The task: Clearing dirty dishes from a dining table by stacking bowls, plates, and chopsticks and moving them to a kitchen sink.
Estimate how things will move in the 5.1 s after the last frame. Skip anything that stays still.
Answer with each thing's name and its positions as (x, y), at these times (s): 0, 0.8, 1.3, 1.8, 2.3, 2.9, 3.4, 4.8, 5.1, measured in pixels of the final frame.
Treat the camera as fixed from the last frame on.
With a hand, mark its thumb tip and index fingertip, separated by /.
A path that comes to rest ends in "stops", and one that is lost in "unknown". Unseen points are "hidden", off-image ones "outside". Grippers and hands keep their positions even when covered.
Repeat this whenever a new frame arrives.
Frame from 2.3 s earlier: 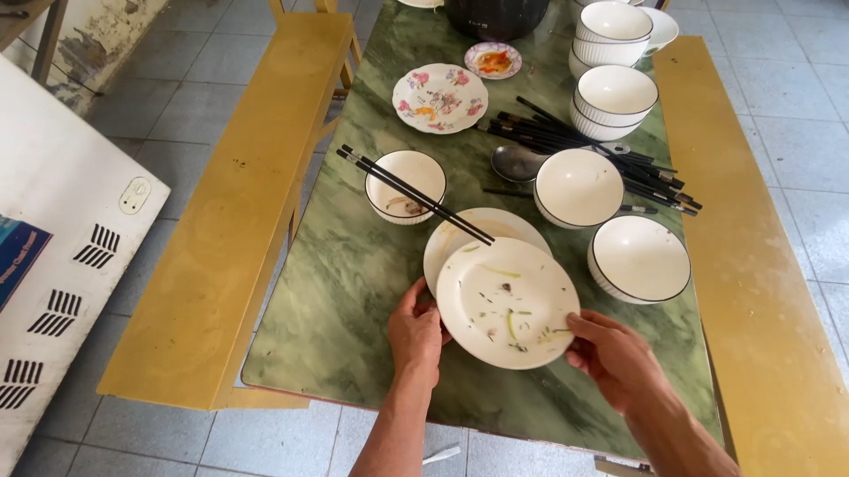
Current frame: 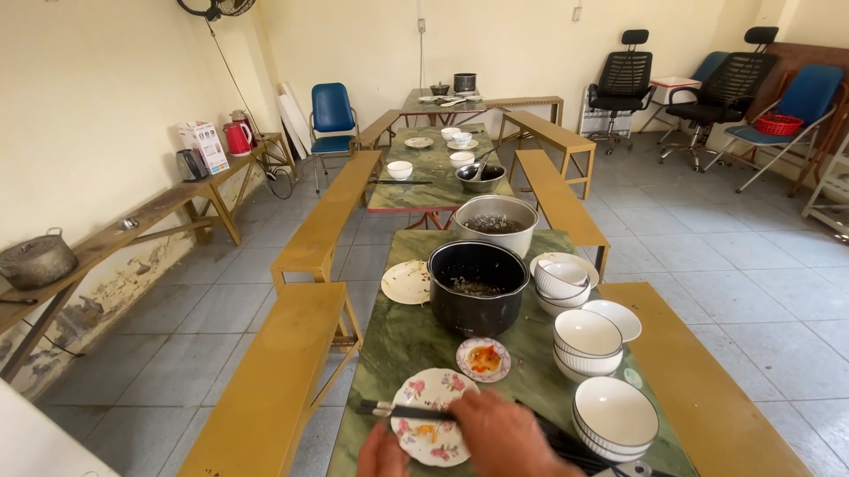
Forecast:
pair of black chopsticks: (418, 413) (476, 294) stops
bunch of black chopsticks: hidden hidden hidden hidden (532, 464) (513, 306) (480, 296) (486, 303) (486, 303)
small bunch of black chopsticks: (540, 469) (540, 469) (540, 469) (540, 469) (540, 469) (540, 469) (540, 469) hidden outside
left hand: (387, 415)/(389, 408) (487, 297)/(480, 302) (481, 298)/(473, 300) (452, 329)/(444, 331) (433, 418)/(433, 418) (496, 334)/(513, 347) (474, 268)/(479, 289) outside outside
right hand: (468, 425)/(458, 420) (506, 298)/(488, 280) (509, 417)/(509, 418) (499, 476)/(508, 470) (489, 468)/(496, 470) (514, 307)/(510, 293) (487, 300)/(480, 286) (531, 431)/(530, 416) (528, 411)/(528, 404)

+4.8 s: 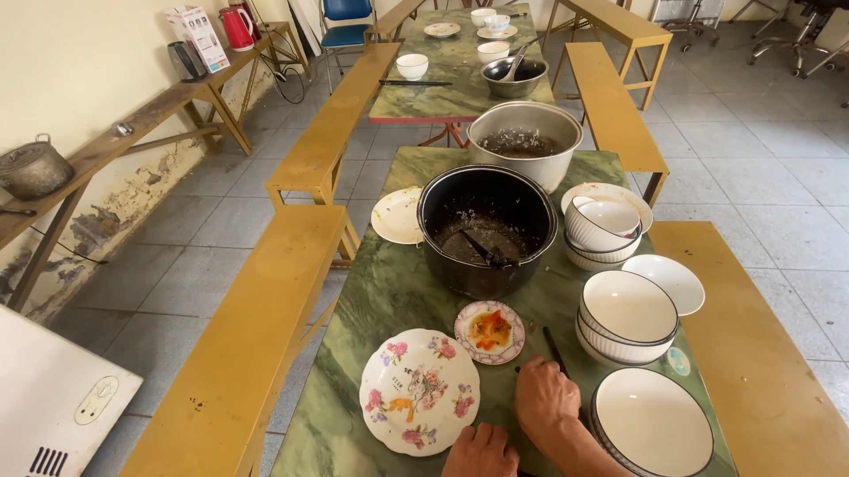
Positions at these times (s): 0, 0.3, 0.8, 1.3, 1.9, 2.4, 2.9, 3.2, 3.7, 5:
small bunch of black chopsticks: hidden (508, 472) (493, 460) (426, 341) (479, 246) (484, 244) (484, 244) (484, 244) hidden hidden
few black chopsticks: (562, 371) (556, 371) (547, 387) (578, 309) (507, 232) (509, 245) (509, 245) (509, 245) hidden hidden
large bundle of black chopsticks: (572, 447) (572, 447) (572, 447) (572, 447) (572, 447) (572, 447) (572, 447) (572, 447) (572, 447) (631, 470)
metal ladle: hidden hidden outside hidden hidden hidden outside (479, 424) (506, 206) (474, 234)
left hand: (499, 449)/(497, 469) (494, 449)/(483, 472) (422, 434)/(428, 425) (338, 355)/(335, 379) (482, 255)/(482, 266) (488, 284)/(481, 306) outside (443, 400)/(449, 402) (499, 232)/(472, 232) outside/(552, 442)
right hand: (536, 393)/(538, 376) (536, 374)/(537, 364) (541, 364)/(544, 342) (570, 252)/(590, 256) (512, 233)/(502, 223) (558, 283)/(542, 267) outside (550, 459)/(545, 429) (548, 248)/(546, 243) outside/(681, 468)

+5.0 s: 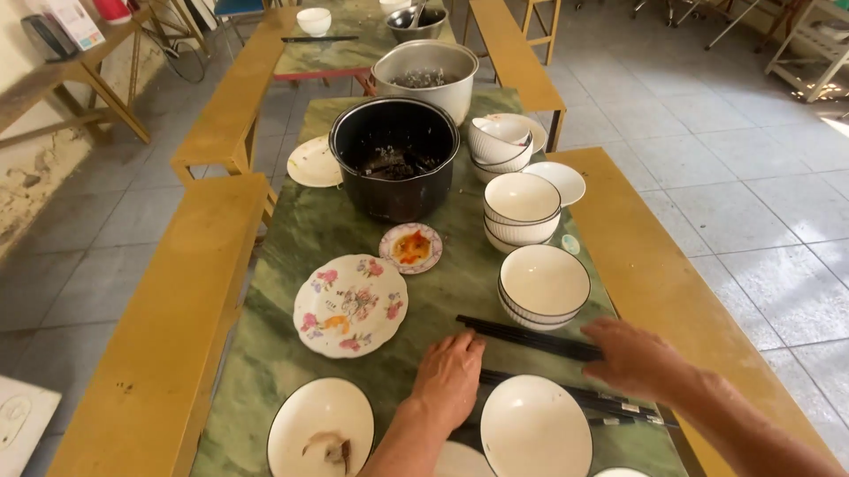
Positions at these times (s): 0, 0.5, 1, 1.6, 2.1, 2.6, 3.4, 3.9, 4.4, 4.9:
large bundle of black chopsticks: (544, 344) (516, 368) (522, 374) (526, 234) (437, 170) (418, 165) (415, 158) (405, 157) (411, 167) (411, 167)
pink floral plate: (350, 306) (350, 306) (350, 306) (350, 306) (350, 306) (350, 306) (350, 306) (356, 317) (338, 300) (373, 337)
left hand: (460, 374)/(479, 340) (450, 385)/(459, 331) (471, 377)/(478, 356) (452, 251)/(419, 199) (449, 397)/(448, 401) (449, 390)/(451, 387) (348, 248)/(342, 206) (318, 351)/(320, 350) (304, 338)/(296, 330) (312, 382)/(319, 368)
right hand: (586, 368)/(582, 335) (569, 407)/(557, 368) (560, 393)/(562, 372) (572, 275)/(584, 278) (440, 180)/(451, 179) (440, 132)/(464, 142) (476, 252)/(465, 240) (423, 132)/(426, 138) (432, 144)/(431, 136) (440, 345)/(447, 323)

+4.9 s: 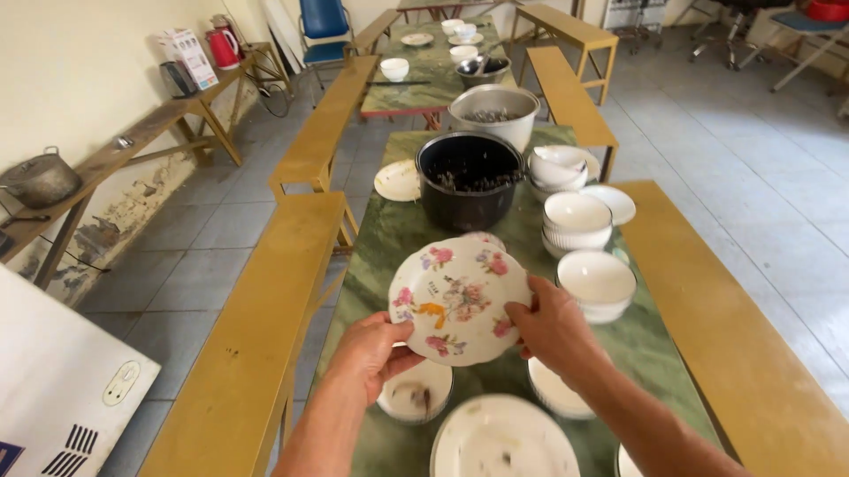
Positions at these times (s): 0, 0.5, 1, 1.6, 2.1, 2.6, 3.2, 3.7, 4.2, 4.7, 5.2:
pink floral plate: (459, 301) outside outside (461, 402) (450, 381) (450, 381) (450, 381) (450, 381) (450, 381) (450, 381) hidden
black-rimmed white bowl with food scrap: (415, 390) (415, 390) (415, 390) (426, 327) (574, 355) (573, 367) (557, 374) (572, 331) (524, 318) (514, 297) (502, 282)
black-rimmed white bowl: (560, 387) (560, 387) (560, 387) (560, 387) (560, 387) (560, 387) (560, 387) (560, 387) (531, 358) (514, 337) (528, 313)
black-rimmed white bowl: (633, 462) (633, 462) (633, 462) (633, 462) (633, 462) outside (651, 350) (636, 383) (546, 344) (522, 317) (531, 287)
left hand: (413, 328)/(415, 322) outside (416, 420)/(399, 443) (407, 357)/(393, 340) (541, 366)/(532, 352) (540, 380)/(523, 357) (545, 396)/(528, 385) (539, 352)/(529, 337) (492, 338)/(471, 322) (481, 306)/(457, 295) (487, 289)/(484, 285)
right hand: (513, 307)/(516, 296) outside outside (489, 418)/(498, 421) (675, 436)/(671, 401) (718, 454)/(693, 440) (669, 361)/(650, 366) (653, 389)/(632, 389) (553, 336)/(534, 342) (621, 307)/(615, 333) (625, 295)/(616, 290)

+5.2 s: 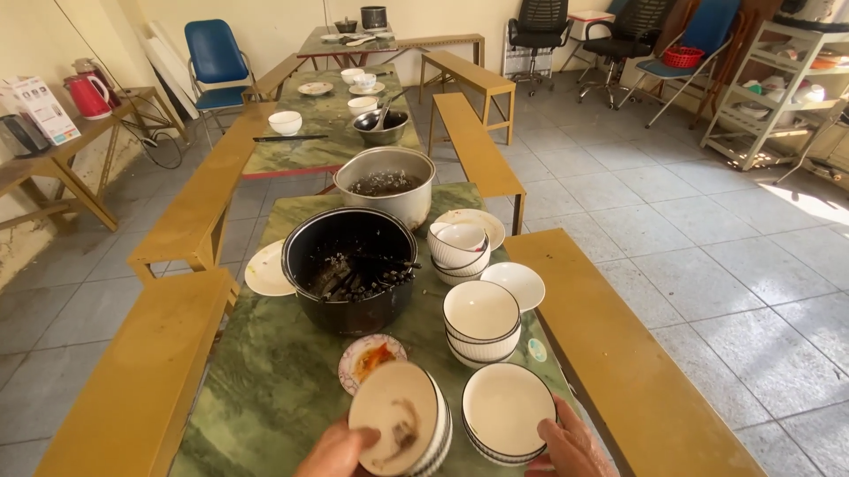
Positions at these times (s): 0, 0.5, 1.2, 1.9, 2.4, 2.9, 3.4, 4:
black-rimmed white bowl with food scrap: (395, 419) (441, 377) stops
black-rimmed white bowl: (435, 448) (445, 431) hidden hidden hidden hidden hidden hidden
black-rimmed white bowl: (426, 440) (445, 424) hidden hidden hidden hidden hidden hidden
stack of ribbed white bowls: (508, 412) (450, 446) hidden hidden hidden hidden hidden hidden
shallow plain white bowl: (515, 286) (515, 286) (515, 286) (514, 260) (484, 319) (485, 311) stops
small dish with red sauce: (371, 360) (371, 360) (371, 360) (371, 360) (375, 367) (379, 373) (357, 394) (343, 366)
left hand: (378, 427)/(380, 408) (406, 394)/(410, 380) (450, 346)/(417, 320) (511, 376)/(502, 374) (396, 339)/(396, 345) (359, 397)/(359, 405) (337, 437)/(329, 429) (278, 290)/(277, 304)
right hand: (545, 415)/(536, 397) (486, 375)/(481, 389) (536, 303)/(534, 317) (539, 269)/(540, 272) (511, 312)/(513, 317) (510, 291)/(521, 298) (434, 252)/(433, 253) (413, 239)/(408, 245)

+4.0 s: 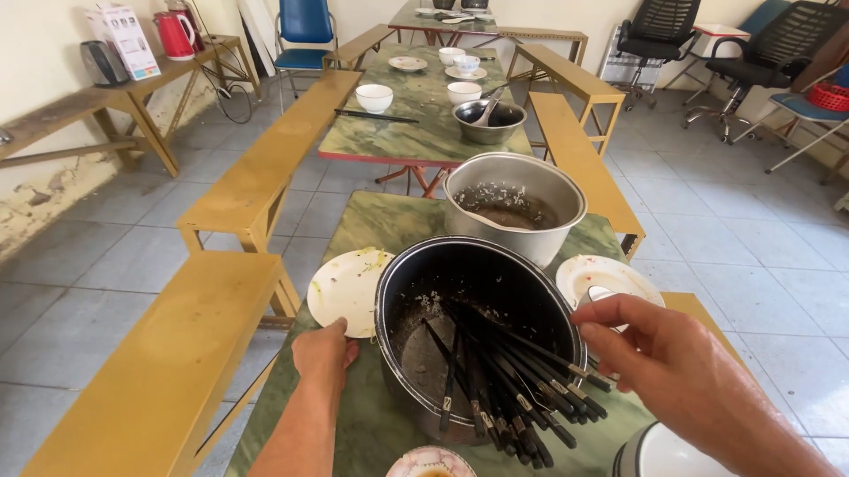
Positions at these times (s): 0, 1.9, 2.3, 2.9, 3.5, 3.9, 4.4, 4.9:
white plate with yellow-green smears: (349, 291) outside outside outside hidden hidden hidden hidden
white plate with orange stains: (609, 286) (609, 286) (609, 286) (609, 286) (609, 286) (609, 286) (618, 284) (782, 200)
right hand: (589, 332)/(571, 333) outside outside outside outside/(803, 363) (652, 329)/(645, 339) (634, 308)/(639, 313) (809, 237)/(796, 240)

